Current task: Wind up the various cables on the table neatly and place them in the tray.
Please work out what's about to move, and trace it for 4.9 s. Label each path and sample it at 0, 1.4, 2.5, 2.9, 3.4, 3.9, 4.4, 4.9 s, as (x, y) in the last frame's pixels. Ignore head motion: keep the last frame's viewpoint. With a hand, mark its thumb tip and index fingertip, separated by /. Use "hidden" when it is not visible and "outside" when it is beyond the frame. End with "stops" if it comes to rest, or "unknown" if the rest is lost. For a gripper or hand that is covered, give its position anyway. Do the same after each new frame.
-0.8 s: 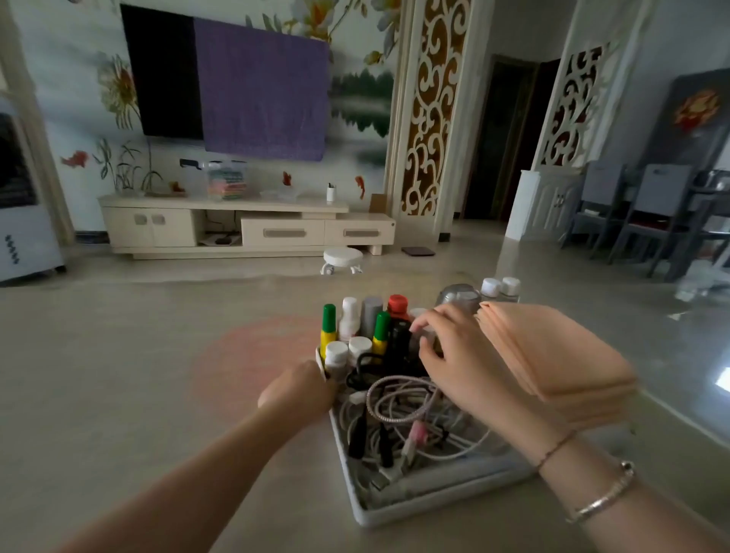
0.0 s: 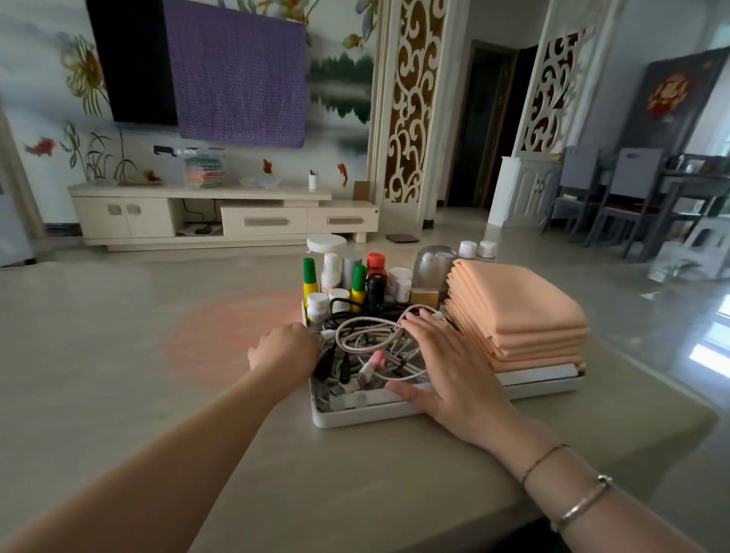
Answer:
white tray of cables, bottles and cloths: (433, 348) (426, 284) (427, 273) (428, 265) (430, 260) stops
left hand: (300, 332)/(296, 341) (349, 274)/(326, 304) (391, 305)/(358, 299) (397, 293)/(371, 290) (400, 287)/(375, 283) (399, 286)/(375, 284) (397, 285)/(370, 283) (396, 284)/(368, 282)
right hand: (388, 381)/(400, 316) (453, 301)/(483, 289) (474, 293)/(494, 286) (473, 283)/(491, 277) (471, 279)/(481, 274) stops

